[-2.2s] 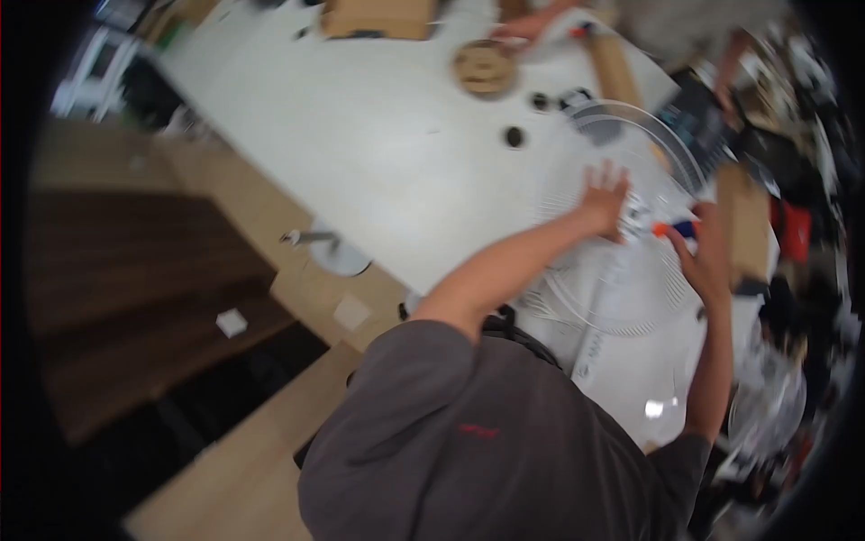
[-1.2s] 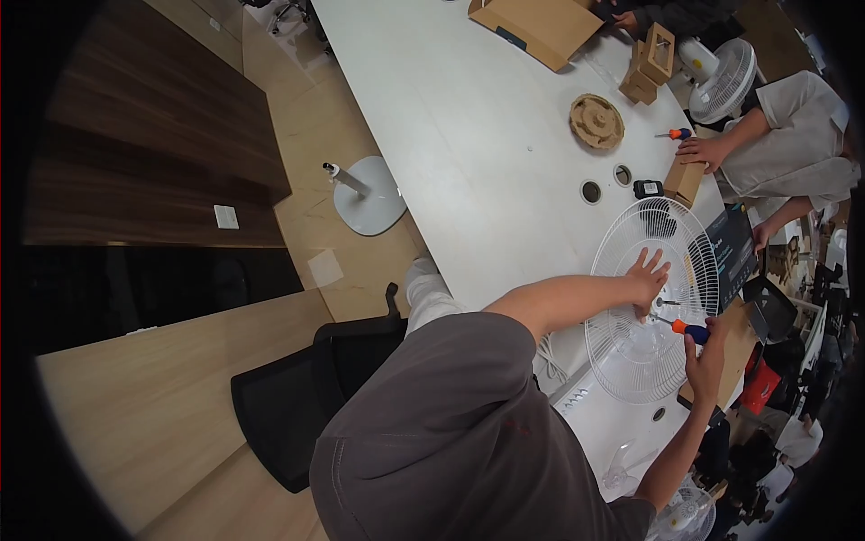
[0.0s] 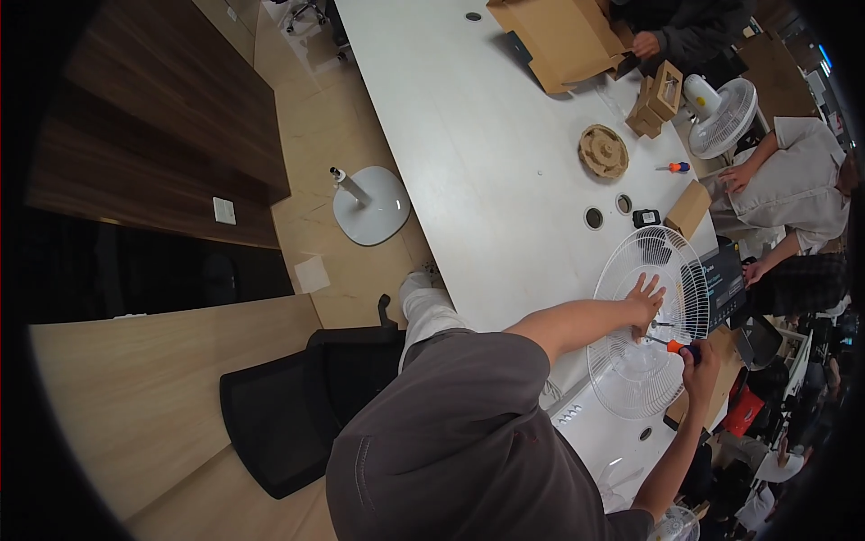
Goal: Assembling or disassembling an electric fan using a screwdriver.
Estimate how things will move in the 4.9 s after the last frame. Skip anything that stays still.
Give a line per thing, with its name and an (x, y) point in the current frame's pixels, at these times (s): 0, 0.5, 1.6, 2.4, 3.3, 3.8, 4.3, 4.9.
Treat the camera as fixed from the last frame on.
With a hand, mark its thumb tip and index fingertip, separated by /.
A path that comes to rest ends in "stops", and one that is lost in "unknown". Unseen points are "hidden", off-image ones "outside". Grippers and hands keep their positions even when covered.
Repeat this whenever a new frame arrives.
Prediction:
orange and blue screwdriver: (679, 349) (674, 352) (663, 345) (667, 344) (665, 339) stops
right hand: (686, 351)/(695, 345) (683, 355)/(693, 355) (658, 355)/(677, 341) (665, 352)/(680, 340) (663, 346)/(677, 335) (662, 338)/(673, 342) (660, 354)/(673, 338) (657, 342)/(668, 341)

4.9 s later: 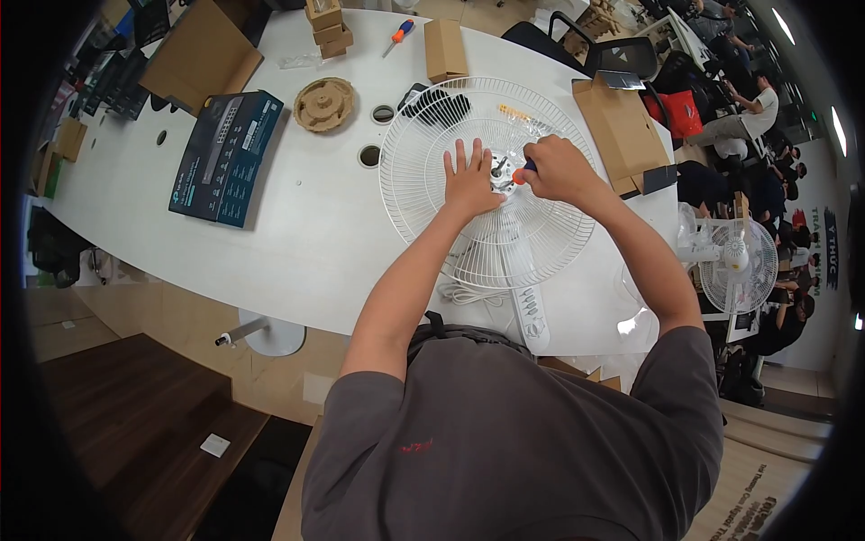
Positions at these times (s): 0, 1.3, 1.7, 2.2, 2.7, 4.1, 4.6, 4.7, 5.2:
orange and blue screwdriver: (522, 174) (523, 178) (534, 177) (530, 180) (530, 179) (574, 274) stops
right hand: (523, 179)/(532, 166) (524, 179)/(541, 168) (531, 180)/(551, 157) (541, 185)/(543, 176) (528, 180)/(544, 157) (573, 281)/(584, 279) (470, 282)/(470, 275) (464, 268)/(465, 262) (457, 275)/(455, 269)

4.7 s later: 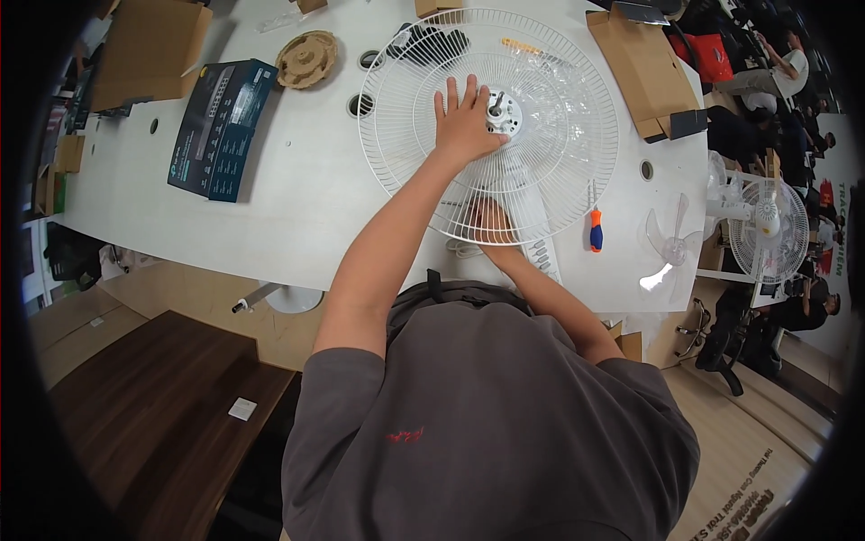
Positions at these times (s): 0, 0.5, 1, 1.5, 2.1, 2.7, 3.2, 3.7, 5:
orange and blue screwdriver: (596, 223) (596, 223) (596, 223) (596, 223) (596, 223) (596, 223) (606, 223) (606, 99) (549, 88)
right hand: (472, 216)/(473, 210) (465, 224)/(463, 217) (557, 192)/(552, 185) (527, 117)/(522, 109) (517, 112)/(513, 107) (630, 128)/(635, 127) (601, 231)/(612, 228) (624, 123)/(630, 102) (563, 104)/(560, 82)

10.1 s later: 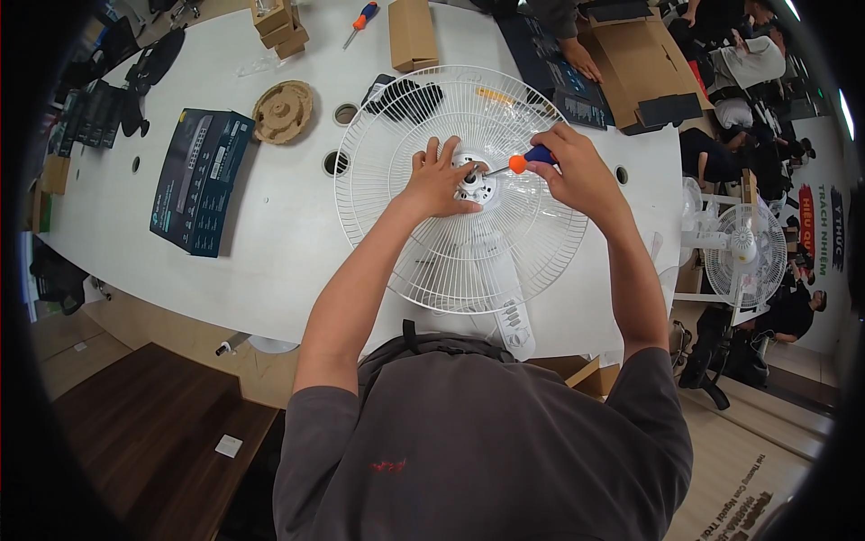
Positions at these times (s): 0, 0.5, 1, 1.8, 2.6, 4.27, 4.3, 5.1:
orange and blue screwdriver: (522, 162) (523, 161) (524, 161) (532, 158) (525, 161) (503, 154) stops
left hand: (474, 214)/(481, 173) (472, 217)/(480, 177) (474, 215)/(480, 177) (474, 217)/(479, 169) (475, 212)/(467, 151) unknown

